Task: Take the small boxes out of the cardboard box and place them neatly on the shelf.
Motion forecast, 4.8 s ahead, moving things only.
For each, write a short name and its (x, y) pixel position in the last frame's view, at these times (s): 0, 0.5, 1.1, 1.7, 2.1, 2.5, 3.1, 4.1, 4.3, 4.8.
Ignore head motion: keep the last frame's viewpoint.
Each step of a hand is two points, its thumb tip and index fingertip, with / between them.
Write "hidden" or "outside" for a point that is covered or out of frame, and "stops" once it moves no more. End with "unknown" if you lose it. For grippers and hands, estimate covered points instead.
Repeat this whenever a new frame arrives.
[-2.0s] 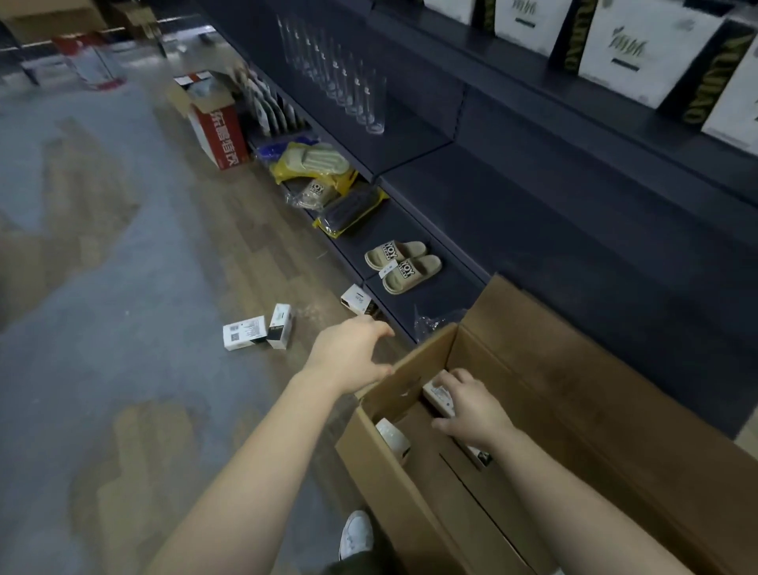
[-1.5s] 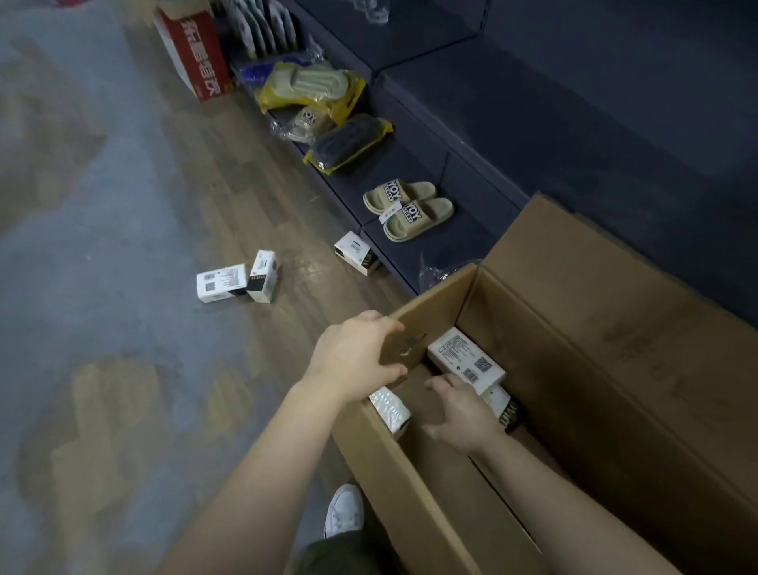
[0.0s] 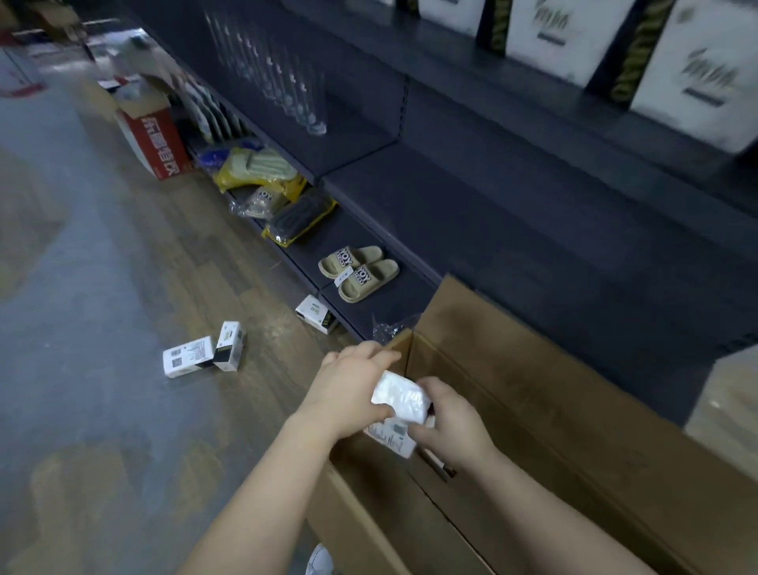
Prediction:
white and black tissue box: (398, 410) (490, 318) outside hidden outside hidden hidden outside (559, 230) outside
left hand: (393, 408)/(403, 346) (464, 348)/(477, 210) (580, 322)/(597, 176) outside/(733, 203) (688, 214)/(736, 190) (702, 226)/(755, 142) outside (548, 262)/(563, 116) (442, 216)/(455, 163) (222, 24)/outside
right hand: (401, 424)/(410, 392) (493, 348)/(505, 295) (753, 282)/outside (620, 349)/outside (741, 368)/outside outside outside (681, 321)/(710, 204) (561, 248)/(586, 162) (277, 30)/outside

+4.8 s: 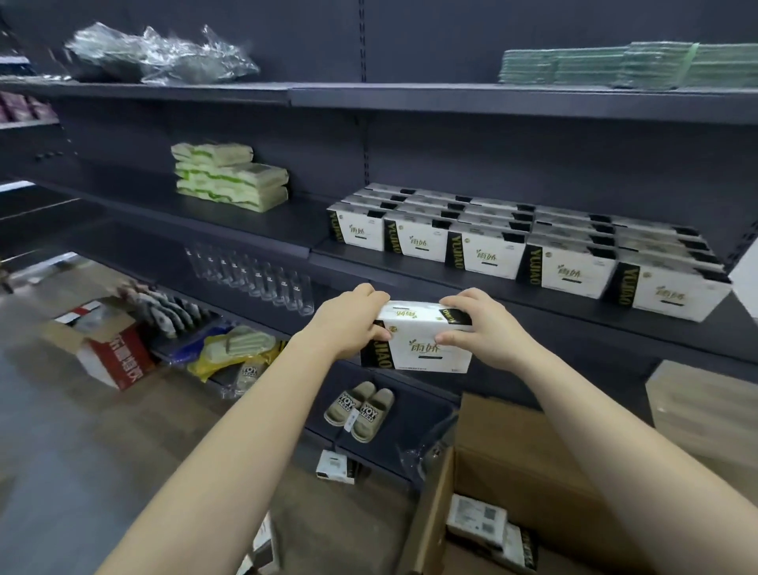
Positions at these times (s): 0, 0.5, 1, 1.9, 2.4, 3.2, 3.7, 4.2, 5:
white and black tissue box: (418, 337) (385, 294) (383, 239) (376, 188) (385, 175) stops
left hand: (388, 332)/(385, 305) (359, 284)/(359, 263) (360, 230)/(360, 208) (349, 176)/(353, 151) (351, 182)/(353, 171) (345, 186)/(351, 173) (363, 219)/(372, 201) (402, 292)/(416, 269) (501, 371)/(516, 342)
right hand: (432, 337)/(437, 303) (389, 292)/(403, 263) (386, 245)/(402, 210) (381, 201)/(403, 171) (393, 187)/(400, 163) (396, 192)/(410, 156) (396, 224)/(414, 200) (441, 303)/(465, 278) (545, 426)/(568, 395)

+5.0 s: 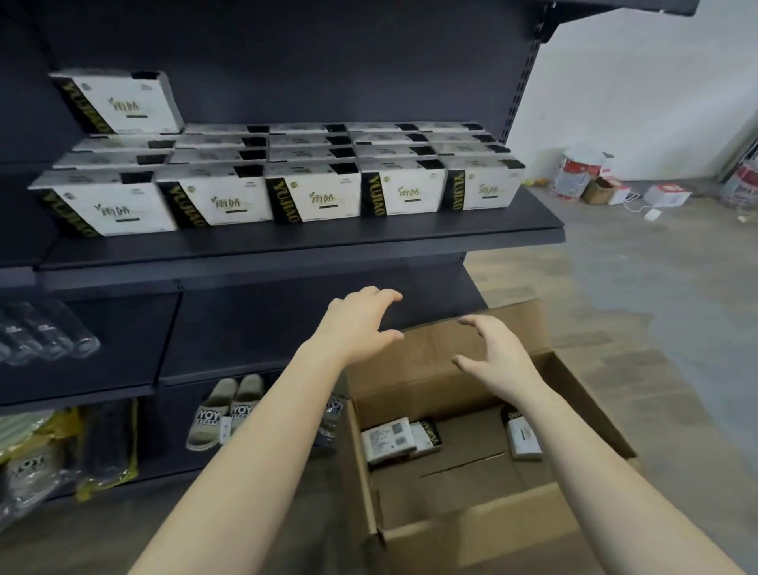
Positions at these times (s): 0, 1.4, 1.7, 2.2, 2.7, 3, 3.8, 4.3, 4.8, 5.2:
white and black tissue box: (387, 440) (387, 440) (387, 440) (387, 440) (393, 441) (388, 442) (404, 436) (426, 397) (445, 366) (474, 354)
left hand: (402, 328)/(400, 289) (478, 398)/(446, 368) (451, 425)/(415, 397) (421, 441)/(394, 415) (407, 458)/(382, 434) (401, 459)/(379, 433) (418, 452)/(396, 424) (448, 415)/(422, 381) (474, 400)/(442, 352) (506, 381)/(478, 341)
right hand: (453, 357)/(458, 318) (522, 393)/(498, 345) (488, 415)/(465, 367) (449, 445)/(432, 407) (424, 459)/(407, 426) (414, 458)/(398, 427) (433, 448)/(419, 419) (468, 411)/(447, 372) (502, 373)/(473, 334) (522, 330)/(515, 331)

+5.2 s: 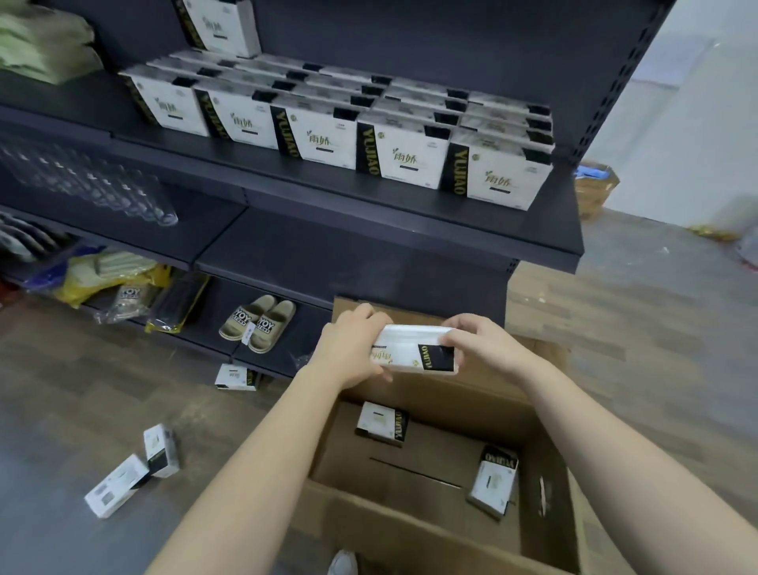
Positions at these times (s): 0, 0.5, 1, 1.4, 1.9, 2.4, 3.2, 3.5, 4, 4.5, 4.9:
white and black tissue box: (413, 350) (432, 309) (413, 310) (400, 324) (336, 312) (200, 262) (206, 106) (221, 55) (258, 51) (263, 42) (269, 31)
left hand: (392, 377)/(391, 327) (426, 331)/(415, 319) (404, 334)/(387, 313) (390, 342)/(379, 300) (329, 330)/(314, 294) (175, 265)/(181, 197) (170, 109)/(167, 44) (179, 73)/(174, 9) (206, 59)/(210, 5) (220, 62)/(225, 17) (221, 60)/(227, 19)
right hand: (436, 335)/(437, 336) (435, 320)/(448, 291) (434, 313)/(453, 255) (418, 340)/(413, 279) (346, 324)/(342, 274) (226, 274)/(237, 231) (230, 120)/(252, 80) (246, 66)/(269, 28) (264, 66)/(289, 20) (275, 59)/(295, 24) (284, 50)/(297, 12)

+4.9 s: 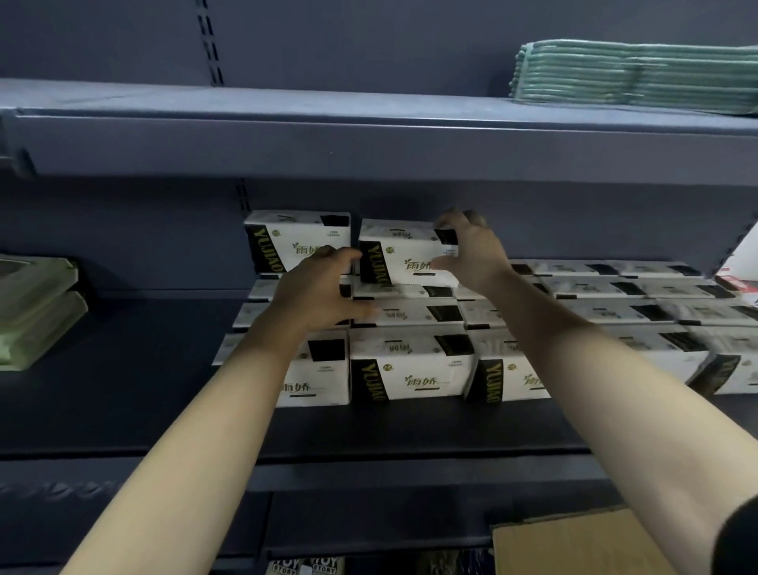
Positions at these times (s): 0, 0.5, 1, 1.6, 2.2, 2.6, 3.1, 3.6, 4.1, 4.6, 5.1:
white and black tissue box: (409, 253) (393, 241) (400, 245) stops
left hand: (380, 310)/(361, 251) (366, 309)/(350, 256) (389, 333)/(371, 274) (487, 485)/(445, 390) outside/(524, 560) outside outside outside outside outside outside
right hand: (430, 269)/(438, 226) (414, 266)/(424, 219) (428, 294)/(455, 234) (527, 430)/(536, 372) outside outside outside outside outside outside outside

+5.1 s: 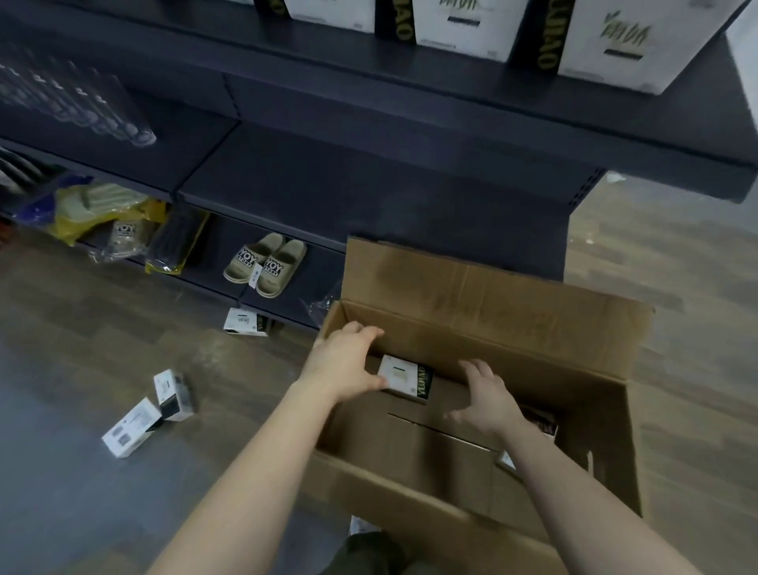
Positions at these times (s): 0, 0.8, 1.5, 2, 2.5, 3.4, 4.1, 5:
white and black tissue box: (405, 378) (402, 379) (400, 380) (403, 386) (414, 363) (457, 320) (438, 365) (452, 325)
left hand: (389, 379)/(384, 324) (388, 388)/(388, 352) (386, 390)/(386, 357) (382, 398)/(381, 363) (388, 380)/(384, 328) (447, 361)/(410, 267) (457, 374)/(496, 236) (407, 381)/(424, 299)
right hand: (443, 416)/(461, 359) (414, 409)/(421, 370) (409, 406)/(424, 375) (414, 409)/(425, 375) (431, 394)/(444, 342) (482, 379)/(512, 297) (461, 353)/(486, 254) (538, 362)/(582, 245)

